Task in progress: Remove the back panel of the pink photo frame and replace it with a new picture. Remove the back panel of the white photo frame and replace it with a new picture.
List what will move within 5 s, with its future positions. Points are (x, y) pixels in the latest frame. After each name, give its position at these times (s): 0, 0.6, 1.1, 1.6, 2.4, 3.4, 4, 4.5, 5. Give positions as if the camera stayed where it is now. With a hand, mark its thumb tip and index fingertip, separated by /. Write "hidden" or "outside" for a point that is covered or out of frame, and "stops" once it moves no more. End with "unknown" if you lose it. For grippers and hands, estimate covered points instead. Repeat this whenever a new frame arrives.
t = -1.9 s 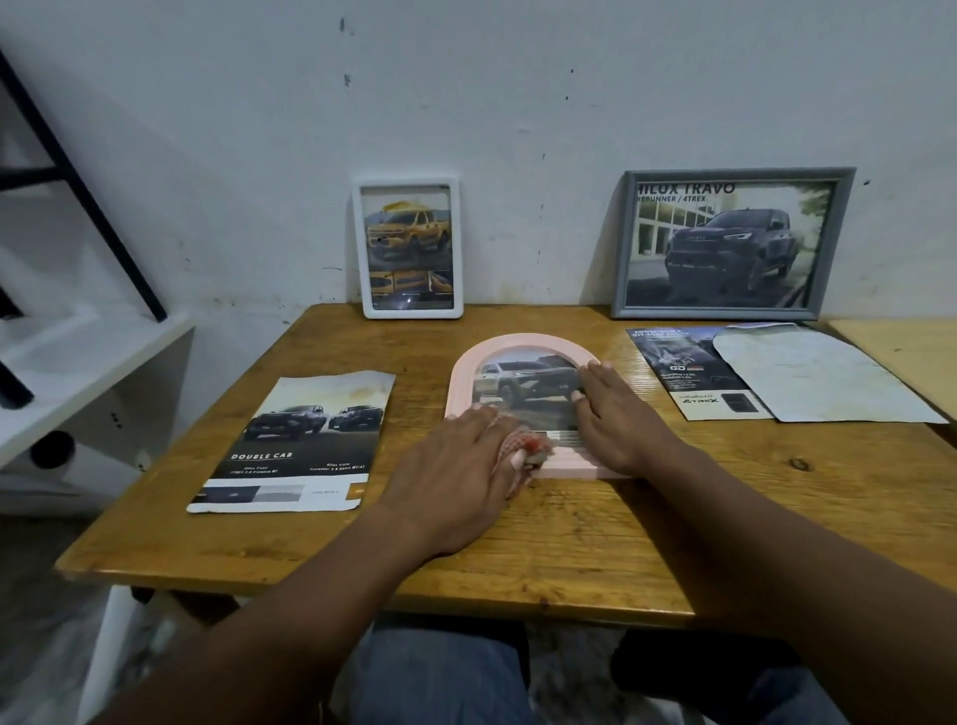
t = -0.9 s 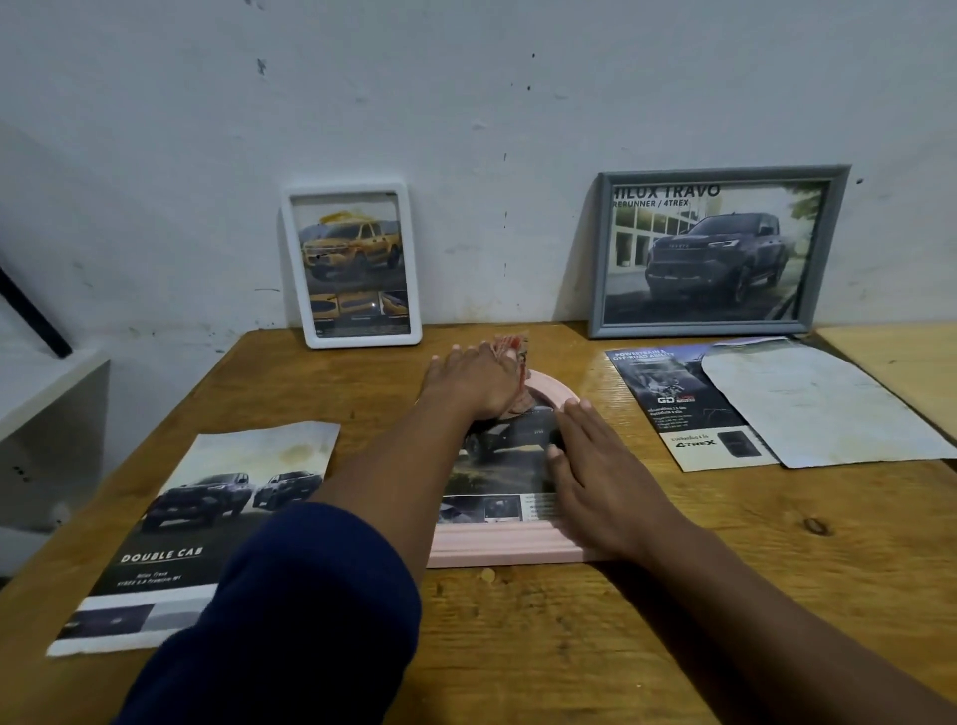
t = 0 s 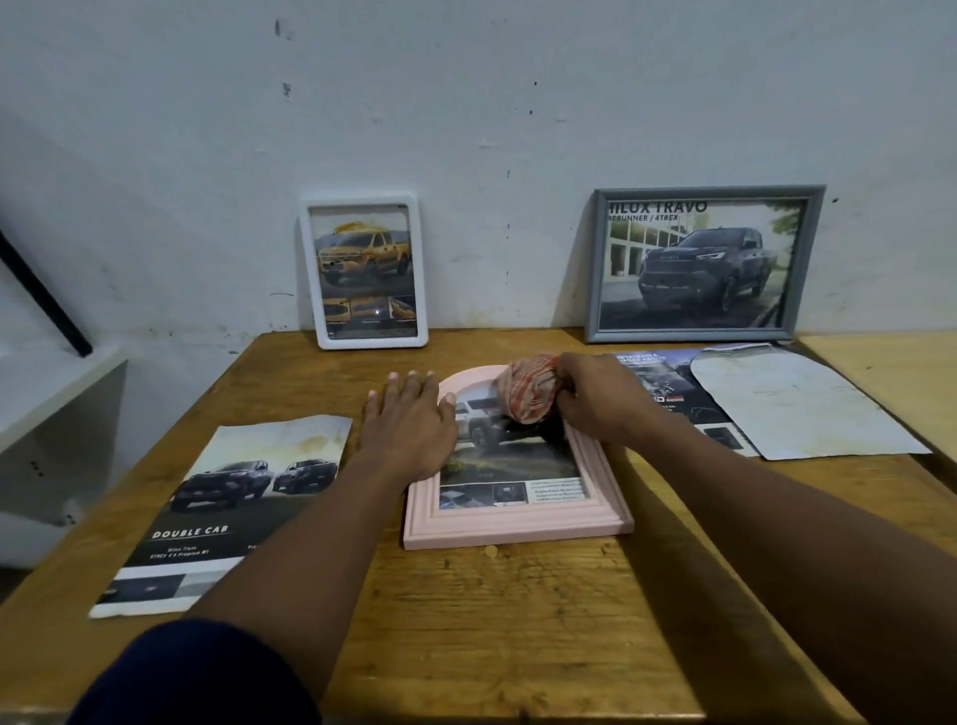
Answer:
pink arched photo frame: (508, 448) (509, 448) (509, 450) (504, 451) (508, 287) (514, 257) stops
red checkered cloth: (528, 389) (660, 474) (648, 461) (688, 479) stops
white photo frame: (365, 272) (365, 272) (365, 272) (365, 272) (365, 272) (365, 272) (366, 273) (366, 277) (442, 325)
yellow truck picture with Safety page on reverse: (365, 272) (365, 272) (365, 272) (365, 272) (365, 272) (365, 272) (366, 273) (366, 277) (442, 325)
left hand: (451, 395)/(430, 369) (464, 399)/(441, 369) (466, 416)/(440, 386) (442, 435)/(417, 436) (462, 311)/(429, 275) (480, 303)/(454, 255) (350, 302)/(310, 271) (332, 305)/(306, 278) (379, 337)/(382, 343)
right hand: (559, 390)/(556, 383) (693, 413)/(672, 392) (642, 464)/(655, 456) (547, 428)/(569, 409) (564, 322)/(583, 279) (552, 284)/(566, 246) (411, 283)/(424, 260) (399, 284)/(414, 252) (506, 294)/(500, 295)

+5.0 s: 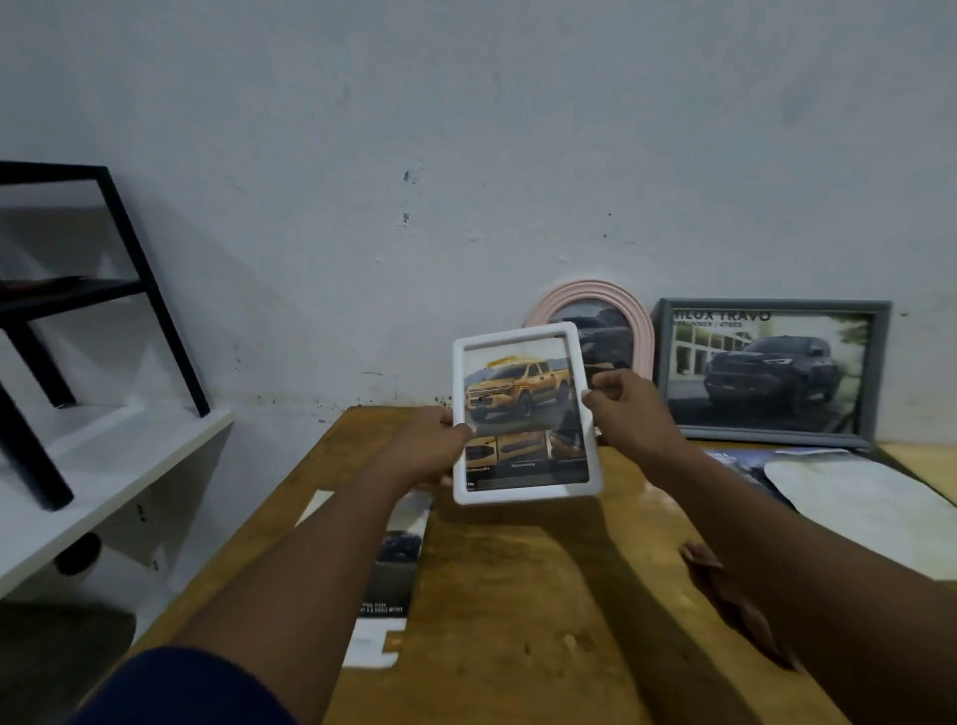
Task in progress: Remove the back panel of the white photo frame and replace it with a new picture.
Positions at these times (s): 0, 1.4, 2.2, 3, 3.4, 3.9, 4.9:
white photo frame: (523, 414) (544, 550) (589, 576) (591, 579) (588, 580) (594, 582) (624, 608)
brown back panel with stand: hidden (541, 545) (586, 574) (587, 560) (581, 553) (584, 558) (581, 535)
left hand: (471, 423)/(470, 427) (507, 449)/(497, 467) (547, 489)/(520, 468) (547, 483)/(513, 457) (541, 492)/(501, 450) (538, 494)/(514, 460) (527, 460)/(520, 430)
right hand: (587, 392)/(582, 393) (608, 489)/(612, 474) (597, 491)/(614, 480) (591, 476)/(613, 452) (592, 481)/(599, 477) (589, 496)/(606, 458) (606, 457)/(610, 446)

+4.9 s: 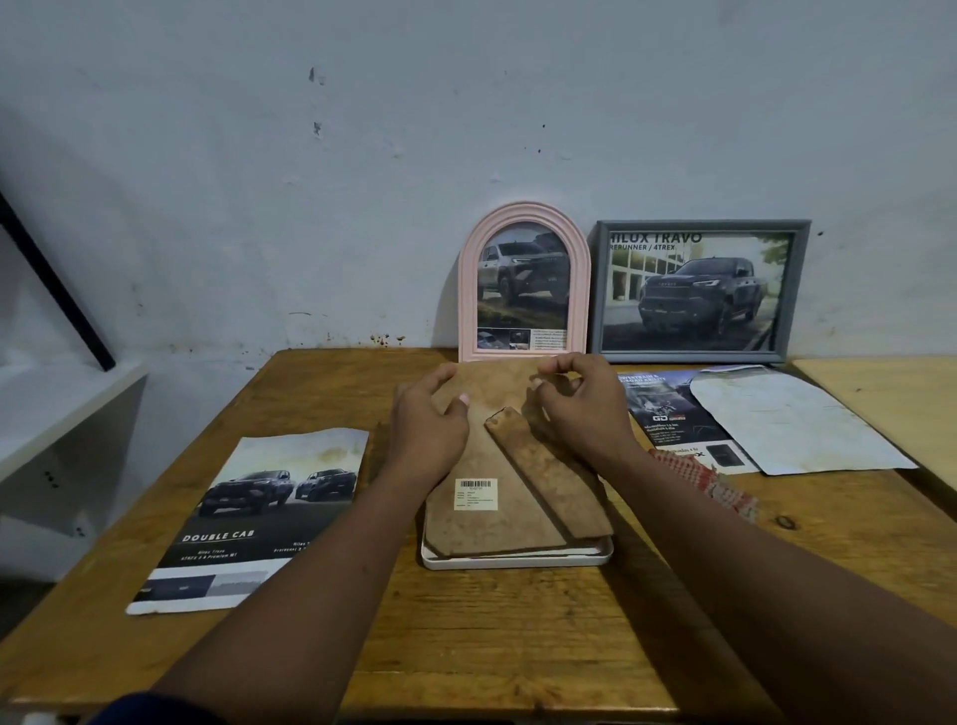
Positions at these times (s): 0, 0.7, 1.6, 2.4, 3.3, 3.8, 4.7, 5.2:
red checkered cloth: (706, 486) (706, 486) (706, 486) (642, 492) (661, 540) stops
white photo frame: (516, 550) (516, 550) (516, 550) (526, 506) (508, 492) (502, 485) stops
brown back panel with stand: (513, 456) (642, 377) (680, 409) (687, 429) (687, 429) (687, 429) (687, 429) (723, 419)
yellow truck picture with Safety page on reverse: hidden (532, 474) (532, 474) (522, 493) (507, 486) (507, 442) (767, 407) (852, 406)
left hand: (461, 389)/(454, 360) (604, 358)/(573, 327) (636, 434)/(627, 412) (493, 460)/(481, 436) (471, 450)/(456, 421) (476, 424)/(466, 391) (558, 452)/(542, 426) (690, 432)/(673, 389)
right hand: (539, 381)/(543, 369) (675, 355)/(673, 350) (667, 398)/(675, 387) (631, 490)/(622, 472) (519, 475)/(548, 456) (542, 398)/(537, 365) (801, 372)/(794, 359) (898, 372)/(883, 363)

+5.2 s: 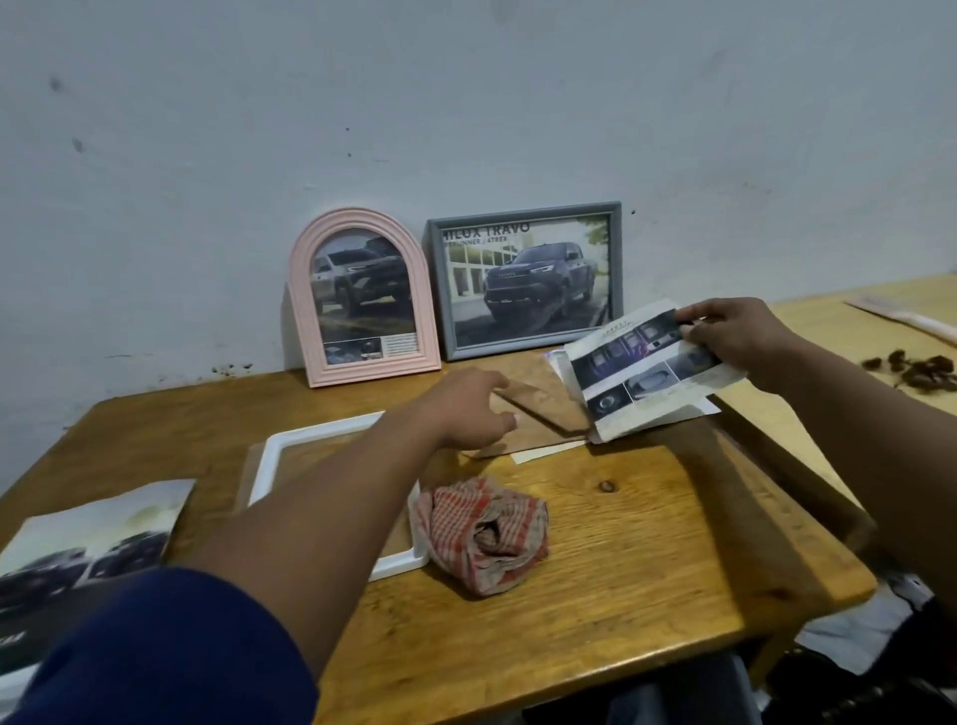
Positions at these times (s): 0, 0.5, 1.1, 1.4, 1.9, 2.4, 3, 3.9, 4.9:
white photo frame: (329, 493) (329, 493) (329, 493) (329, 493) (329, 493) (329, 493) (322, 510) (287, 524) (212, 575)
brown back panel with stand: (523, 404) (512, 387) (460, 437) stops
yellow truck picture with Safety page on reverse: (646, 369) (630, 389) (589, 394) stops
Double Cab picture: (78, 576) (78, 576) (78, 576) (78, 576) (74, 585) (288, 411) (385, 399) (394, 405) (355, 488)
clear plastic pane: (307, 475) (307, 475) (307, 475) (307, 475) (307, 475) (307, 475) (329, 509) (330, 505) hidden
left hand: (520, 417)/(509, 377) (597, 411)/(581, 416) (428, 408)/(419, 392) (163, 480)/(160, 454) (44, 564)/(22, 537) (185, 447)/(181, 421) (288, 489)/(297, 454) (341, 516)/(301, 438) (267, 462)/(257, 431)
right hand: (685, 331)/(675, 325) (645, 387)/(643, 369) (448, 385)/(452, 363) (186, 486)/(200, 441) (89, 572)/(101, 482) (288, 379)/(303, 334) (400, 374)/(415, 347) (413, 376)/(429, 350) (377, 443)/(412, 419)

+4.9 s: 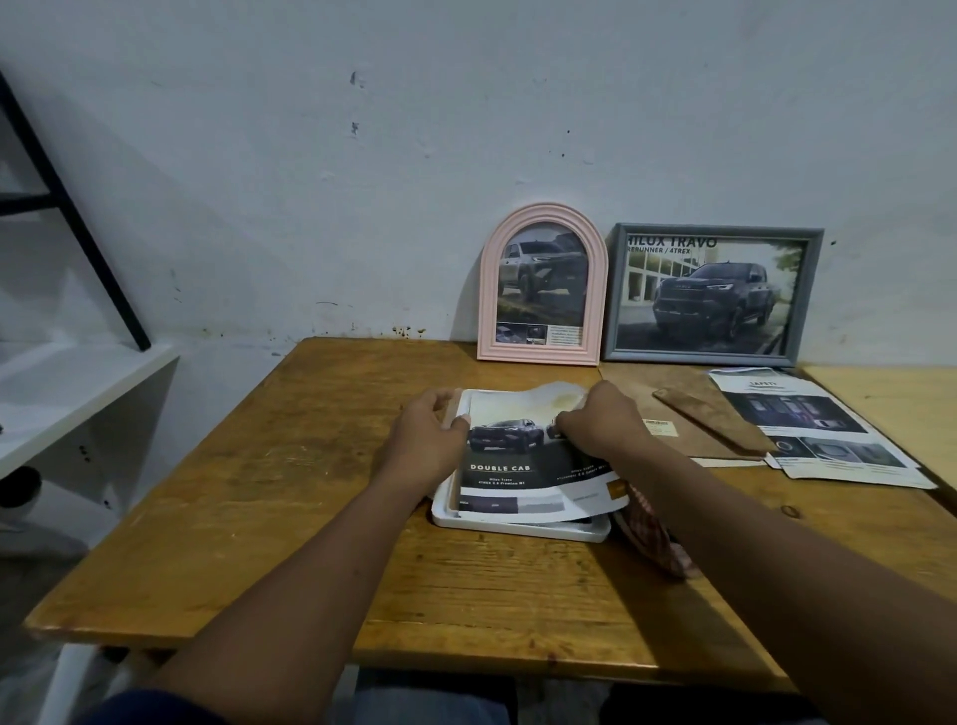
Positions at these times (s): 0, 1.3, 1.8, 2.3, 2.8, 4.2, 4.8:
white photo frame: (523, 486) (523, 486) (523, 486) (523, 486) (523, 486) (523, 486) (538, 451)
brown back panel with stand: (682, 413) (682, 413) (682, 413) (682, 413) (682, 413) (682, 410) (670, 380)
left hand: (464, 412)/(455, 385) (468, 406)/(462, 392) (480, 429)/(460, 401) (490, 438)/(479, 407) (485, 444)/(482, 407) (515, 413)/(498, 381) (506, 403)/(491, 382)
right hand: (556, 418)/(585, 404) (577, 407)/(576, 407) (571, 435)/(574, 417) (560, 441)/(560, 422) (551, 443)/(548, 423) (698, 423)/(735, 413) (691, 385)/(711, 380)

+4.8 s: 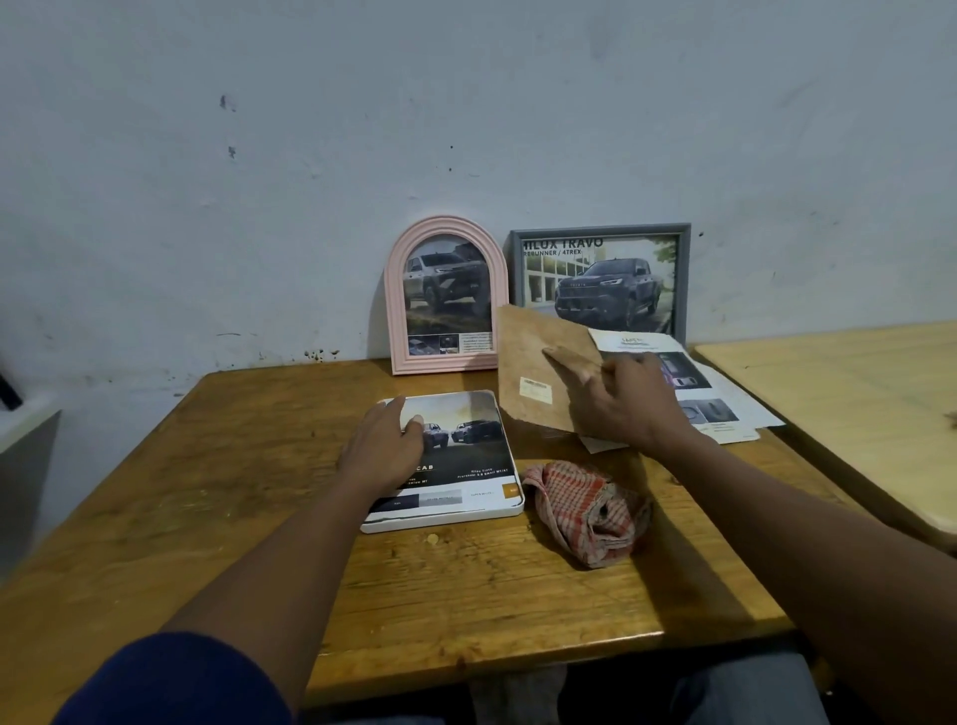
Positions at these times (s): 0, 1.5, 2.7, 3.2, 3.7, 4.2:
white photo frame: (443, 459) (459, 466) stops
brown back panel with stand: (556, 374) (452, 463) (463, 464) stops
left hand: (416, 415)/(403, 396) (404, 444)/(401, 426) (419, 456)/(419, 426) (426, 468)/(412, 416) (433, 446)/(415, 417) (430, 441)/(417, 412)
right hand: (583, 376)/(603, 369) (477, 431)/(495, 427) (479, 442)/(487, 431) (460, 463)/(477, 419) (462, 460)/(478, 431) (480, 435)/(483, 421)

